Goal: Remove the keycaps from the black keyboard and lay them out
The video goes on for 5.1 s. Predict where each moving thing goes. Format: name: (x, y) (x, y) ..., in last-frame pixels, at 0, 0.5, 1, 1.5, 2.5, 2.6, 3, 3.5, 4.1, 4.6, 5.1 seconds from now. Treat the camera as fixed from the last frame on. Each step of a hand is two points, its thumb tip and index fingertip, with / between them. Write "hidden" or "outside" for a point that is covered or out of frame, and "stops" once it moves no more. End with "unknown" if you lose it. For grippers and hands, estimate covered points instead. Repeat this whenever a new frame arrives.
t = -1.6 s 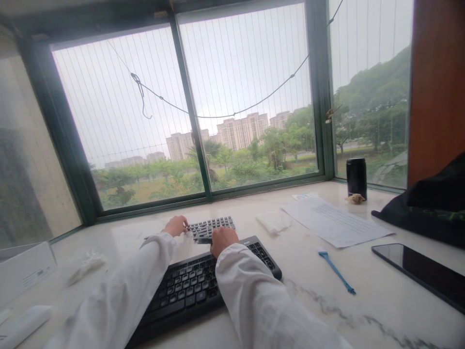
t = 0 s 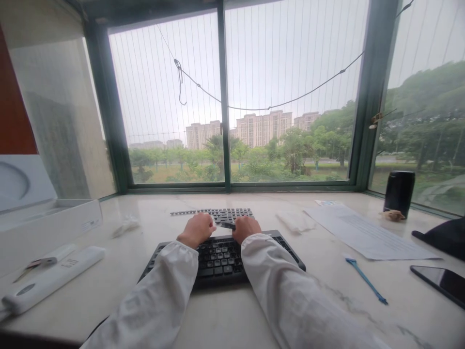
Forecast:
dark gray keycap puller: (228, 225) (229, 225) (228, 224) (226, 223) (225, 225) (224, 225) (231, 215) (251, 210) (245, 209) (244, 212) (243, 214)
left hand: (216, 228)/(211, 229) (220, 232)/(216, 232) (220, 231)/(216, 231) (219, 230)/(215, 231) (219, 231)/(214, 231) (219, 232)/(214, 231) (215, 238)/(212, 234) (216, 250)/(216, 244) (222, 252)/(224, 247) stops
right hand: (236, 230)/(237, 228) (235, 229)/(237, 228) (234, 227)/(236, 228) (232, 225)/(234, 227) (230, 227)/(232, 229) (230, 227)/(232, 229) (230, 216)/(231, 222) (242, 202)/(241, 217) (234, 208)/(238, 218) (233, 211)/(236, 222) (232, 209)/(233, 221)

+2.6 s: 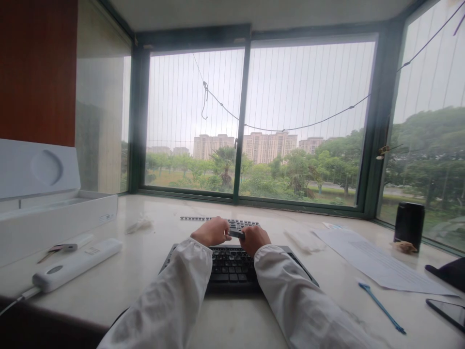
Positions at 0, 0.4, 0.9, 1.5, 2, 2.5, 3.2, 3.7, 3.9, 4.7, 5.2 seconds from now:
dark gray keycap puller: (237, 234) (245, 224) (266, 222) (259, 220) (258, 223) (257, 225) (240, 230) (240, 235) (240, 234) (233, 239) (234, 244)
left hand: (233, 240)/(227, 238) (230, 244)/(227, 241) (231, 256)/(230, 251) (238, 259)/(238, 255) (240, 260)/(239, 255) (239, 260)/(238, 256) (236, 259)/(235, 254) stops
right hand: (243, 236)/(244, 239) (244, 225)/(244, 232) (258, 213)/(256, 227) (249, 218)/(252, 228) (247, 220)/(250, 232) (247, 219)/(247, 231) (230, 227)/(233, 242) (229, 230)/(231, 245) (229, 230)/(231, 246) (224, 235)/(227, 248) (222, 240)/(223, 251)

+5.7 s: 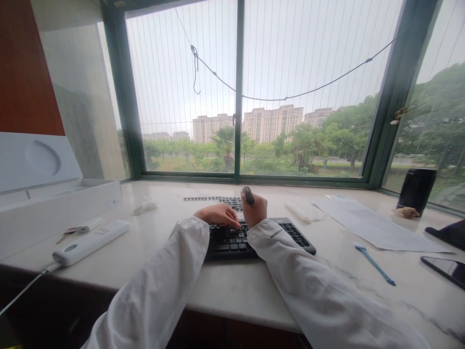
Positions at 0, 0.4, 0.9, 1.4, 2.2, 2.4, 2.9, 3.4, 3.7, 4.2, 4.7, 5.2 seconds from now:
dark gray keycap puller: (249, 197) (243, 205) (242, 205) (241, 204) (249, 206) (250, 207) (250, 208) (250, 208) (250, 208) (249, 208) (250, 207) (255, 194)
small black keycap: (239, 226) (231, 203) (233, 204) (233, 205) (217, 204) (218, 202) hidden hidden hidden hidden hidden hidden
left hand: (240, 227)/(237, 227) (234, 207)/(230, 207) (233, 207)/(233, 207) (238, 211)/(235, 208) (218, 207)/(216, 205) (219, 206)/(218, 204) (221, 205)/(221, 202) (221, 205)/(221, 202) (221, 205)/(221, 202) (221, 205)/(221, 201) (223, 203)/(223, 200) (249, 220)/(244, 218)
right hand: (242, 193)/(242, 205) (242, 205)/(243, 207) (237, 210)/(238, 206) (236, 209)/(238, 207) unknown

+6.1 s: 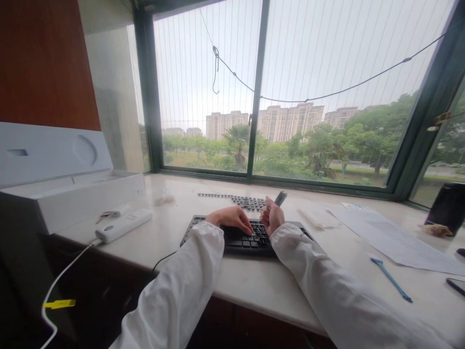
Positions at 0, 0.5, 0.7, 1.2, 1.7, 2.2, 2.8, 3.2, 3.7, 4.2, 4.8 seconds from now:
dark gray keycap puller: (279, 201) (272, 204) (271, 203) (271, 203) (259, 205) (257, 208) (257, 209) (256, 212) (267, 200) (257, 212) (262, 206)
small black keycap: hidden hidden hidden hidden hidden hidden hidden hidden (251, 215) (248, 207) (249, 205)
left hand: (252, 234)/(253, 231) (252, 234)/(252, 230) (252, 234)/(253, 231) (251, 234)/(253, 230) (251, 234)/(250, 230) (249, 232)/(249, 227) (250, 232)/(250, 227) (250, 231)/(252, 226) (255, 217)/(250, 216) (250, 209)/(251, 208) (252, 208)/(249, 208)
right hand: (266, 194)/(272, 208) (260, 201)/(266, 213) (258, 200)/(265, 213) (258, 201)/(264, 213) (248, 203)/(251, 217) (247, 205)/(250, 218) (247, 206)/(251, 219) (246, 206)/(248, 219) (260, 197)/(261, 207) (257, 212)/(254, 206) (255, 208)/(259, 204)

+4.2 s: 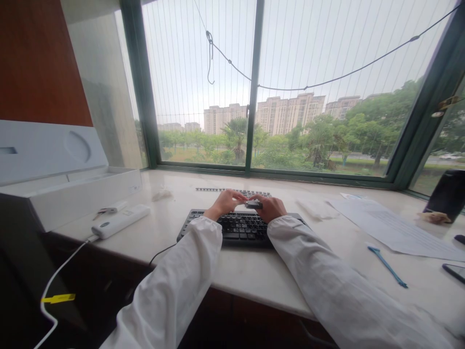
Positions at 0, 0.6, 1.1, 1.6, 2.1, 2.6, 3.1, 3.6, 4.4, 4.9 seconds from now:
dark gray keycap puller: (254, 205) (259, 198) (259, 200) (261, 198) (261, 201) stops
small black keycap: (245, 200) (246, 199) (248, 198) (241, 195) (233, 193) (235, 196) (231, 191) hidden hidden hidden
left hand: (247, 202)/(248, 201) (249, 201)/(247, 201) (250, 200)/(249, 200) (245, 196)/(242, 193) (236, 195)/(235, 193) (239, 199)/(238, 196) (234, 194)/(232, 192) (233, 197)/(230, 195) (234, 197)/(232, 196) (242, 194)/(238, 195)
right hand: (255, 205)/(252, 199) (252, 201)/(256, 197) (250, 204)/(254, 199) (255, 199)/(257, 197) (264, 202)/(264, 202) (261, 205)/(260, 203) (262, 208)/(263, 206) (264, 209)/(264, 207) (264, 209)/(264, 207) (263, 204)/(264, 206)

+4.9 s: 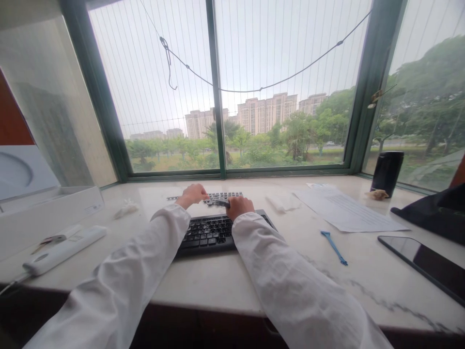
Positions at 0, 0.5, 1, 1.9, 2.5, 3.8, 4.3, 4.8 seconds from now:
dark gray keycap puller: (223, 204) (225, 193) (235, 188) (232, 199) (231, 199) stops
left hand: (210, 198)/(206, 200) (213, 233)/(216, 229) (212, 238)/(217, 232) (210, 235)/(217, 232) stops
right hand: (229, 206)/(230, 207) (229, 198)/(228, 197) (224, 185)/(230, 198) (219, 199)/(225, 210) (219, 198)/(221, 209) stops

